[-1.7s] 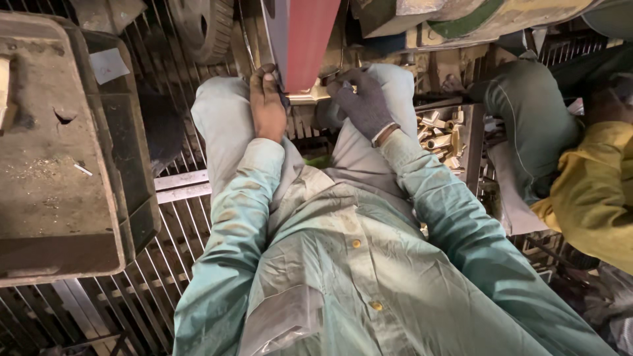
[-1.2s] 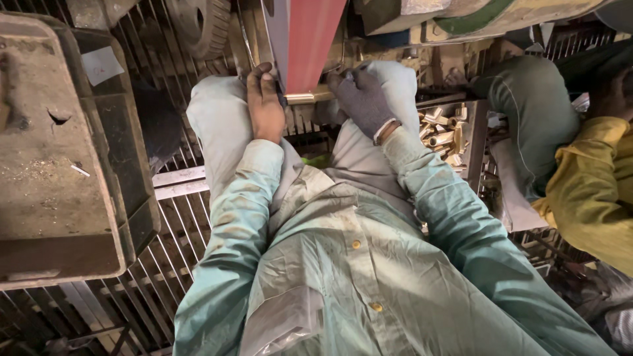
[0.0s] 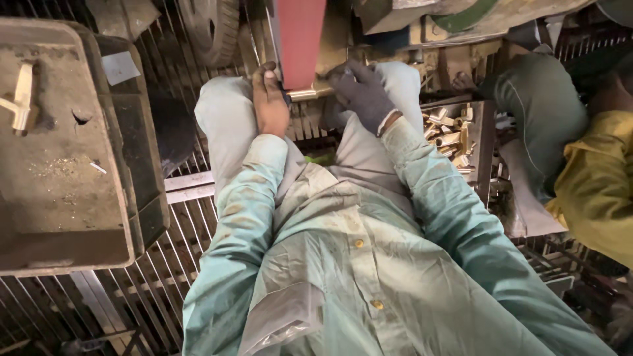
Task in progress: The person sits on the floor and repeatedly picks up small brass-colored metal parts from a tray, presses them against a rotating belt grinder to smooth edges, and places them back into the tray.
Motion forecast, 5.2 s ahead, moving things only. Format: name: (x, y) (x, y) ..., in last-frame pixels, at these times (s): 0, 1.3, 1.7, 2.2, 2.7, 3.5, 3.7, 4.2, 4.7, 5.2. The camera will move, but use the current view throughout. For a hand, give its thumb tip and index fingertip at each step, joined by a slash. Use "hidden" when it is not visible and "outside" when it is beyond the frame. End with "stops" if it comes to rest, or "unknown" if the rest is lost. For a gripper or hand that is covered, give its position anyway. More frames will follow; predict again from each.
brass Y-shaped fitting: (311, 92) (313, 91) (309, 102) (320, 116) (320, 96) (313, 86) (315, 86) (312, 91) (319, 117) (317, 121)
small dark cloth pad: (286, 98) (281, 94) (282, 105) (285, 121) (282, 105) (282, 97) (282, 97) (282, 97) (284, 120) (288, 123)
left hand: (267, 71)/(273, 64) (265, 71)/(269, 63) (265, 83)/(265, 69) (272, 102)/(270, 90) (264, 79)/(265, 63) (261, 71)/(270, 60) (262, 69)/(269, 60) (261, 70)/(267, 60) (269, 98)/(273, 96) (277, 108)/(281, 104)
right hand: (339, 95)/(333, 89) (340, 101)/(331, 73) (341, 103)/(330, 94) (342, 126)/(339, 104) (341, 105)/(340, 84) (335, 88)/(333, 74) (334, 87)/(335, 79) (332, 77)/(332, 78) (337, 135)/(337, 107) (329, 131)/(329, 108)

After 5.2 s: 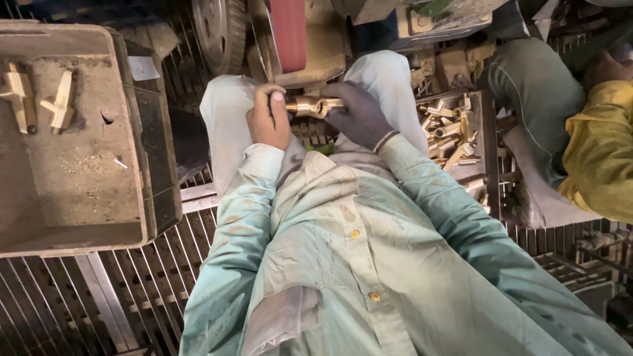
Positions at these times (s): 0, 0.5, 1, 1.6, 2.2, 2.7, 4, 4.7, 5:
brass Y-shaped fitting: (315, 106) (315, 110) (327, 95) (376, 57) (385, 53) (434, 57) (474, 158) stops
small dark cloth pad: (288, 109) (288, 108) (259, 99) (261, 96) (262, 95) (264, 95) (266, 94) (269, 97) (270, 96)
left hand: (277, 94)/(280, 91) (279, 97)/(283, 94) (239, 84)/(252, 84) (243, 80)/(255, 82) (244, 79)/(256, 81) (246, 78)/(258, 81) (252, 75)/(261, 80) (256, 77)/(266, 82) (257, 77)/(268, 82)
right hand: (328, 115)/(327, 93) (320, 114)/(324, 100) (331, 109)/(332, 89) (357, 79)/(353, 69) (366, 69)/(361, 62) (415, 64)/(403, 61) (436, 137)/(433, 146) (426, 144)/(413, 145) (436, 136)/(428, 142)

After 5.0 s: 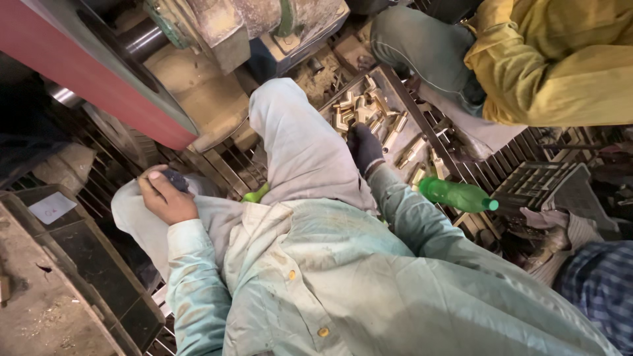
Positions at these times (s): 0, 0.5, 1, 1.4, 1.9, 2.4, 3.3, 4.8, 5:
brass Y-shaped fitting: (3, 289) (3, 289) (3, 289) (3, 289) (3, 289) (3, 289) (48, 276) (211, 190) (233, 189)
small dark cloth pad: (175, 180) (177, 179) (181, 179) (151, 198) (42, 291) outside (49, 282) (199, 190) (221, 192)
left hand: (152, 172)/(166, 169) (155, 170)/(168, 168) (160, 170)/(168, 166) (155, 182)/(150, 182) (33, 274)/(27, 269) outside (56, 274)/(45, 280) (215, 183)/(206, 172) (239, 189)/(230, 179)
right hand: (358, 124)/(354, 133) (353, 124)/(350, 128) (350, 111)/(346, 115) (300, 111)/(294, 101) (247, 140)/(242, 128) (237, 138)/(232, 123) (221, 145)/(217, 130) (227, 180)/(212, 160) (231, 182)/(223, 175)

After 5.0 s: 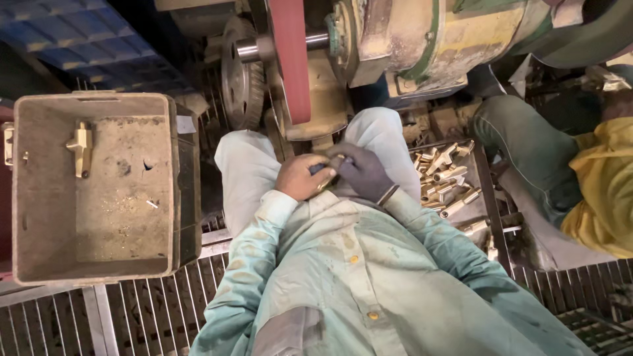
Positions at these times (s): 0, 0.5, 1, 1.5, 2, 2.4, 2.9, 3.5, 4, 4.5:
brass Y-shaped fitting: (330, 170) (331, 157) (322, 149) (318, 146) (312, 152) (310, 152) (306, 150) (306, 148) (312, 150) (311, 151)
small dark cloth pad: (318, 168) (267, 165) (291, 159) (286, 153) (278, 149) (277, 150) (281, 150) (281, 132) hidden hidden
left hand: (334, 173)/(329, 162) (272, 152)/(278, 150) (291, 144)/(293, 142) (285, 137)/(286, 135) (289, 144)/(284, 138) (289, 147)/(285, 137) (293, 147)/(287, 133) (292, 126)/(291, 128) (290, 127)/(297, 138) (292, 128)/(300, 140)
right hand: (335, 163)/(330, 155) (362, 142)/(352, 142) (348, 140)/(341, 137) (335, 153)/(335, 134) (330, 154)/(327, 143) (320, 157)/(315, 148) (312, 157)/(309, 143) (313, 143)/(306, 142) (317, 171)/(312, 156) (316, 167)/(311, 151)

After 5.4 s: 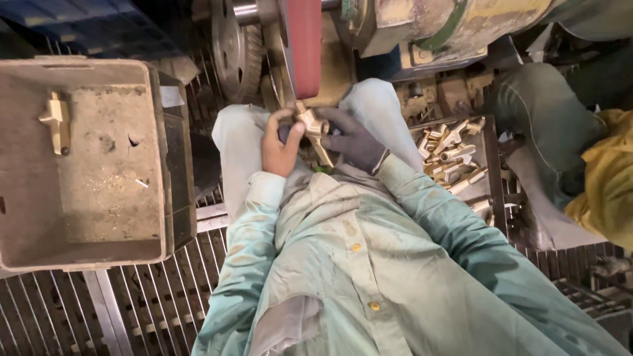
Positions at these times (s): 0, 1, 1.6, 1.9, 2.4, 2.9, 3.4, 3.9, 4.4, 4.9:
brass Y-shaped fitting: (314, 131) (323, 118) (316, 113) (315, 122) (309, 126) (309, 126) (312, 115) (332, 123) (325, 126) (316, 135)
small dark cloth pad: (285, 132) (302, 135) (301, 127) hidden hidden hidden hidden (309, 140) (236, 156) (258, 144)
left hand: (300, 125)/(292, 112) (318, 135)/(311, 117) (315, 123)/(314, 113) (310, 118)/(317, 119) (302, 115)/(313, 123) (301, 115)/(311, 122) (305, 121)/(310, 117) (322, 136)/(319, 121) (247, 140)/(244, 136) (246, 156)/(240, 141)
right hand: (324, 144)/(319, 114) (336, 122)/(333, 94) (323, 101)/(319, 79) (320, 93)/(320, 82) (316, 115)/(315, 99) (320, 109)/(310, 95) (321, 92)/(314, 80) (333, 141)/(325, 125) (335, 141)/(326, 126) (324, 148)/(320, 130)

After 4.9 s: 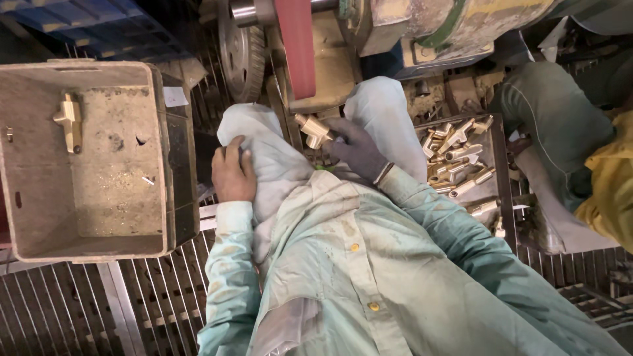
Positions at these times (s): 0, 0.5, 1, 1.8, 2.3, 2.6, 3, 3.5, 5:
brass Y-shaped fitting: (316, 132) (312, 138) (317, 126) (312, 113) (311, 115) (309, 116) (310, 120) (309, 112) (322, 108)
small dark cloth pad: (260, 141) (280, 131) (283, 131) (289, 120) (291, 122) (291, 120) (291, 119) (291, 117) (298, 117)
left hand: (247, 153)/(242, 138) (290, 121)/(295, 127) (283, 116)/(287, 121) (282, 108)/(284, 103) (283, 111)/(283, 103) (282, 112)/(283, 104) (284, 112)/(285, 105) (281, 105)/(283, 102) (284, 100)/(288, 89)
right hand: (324, 145)/(321, 127) (321, 152)/(315, 125) (336, 136)/(335, 117) (334, 109)/(332, 98) (330, 101)/(330, 100) (327, 95)/(330, 106) (334, 102)/(325, 97) (329, 99)/(329, 97) (342, 111)/(338, 96)

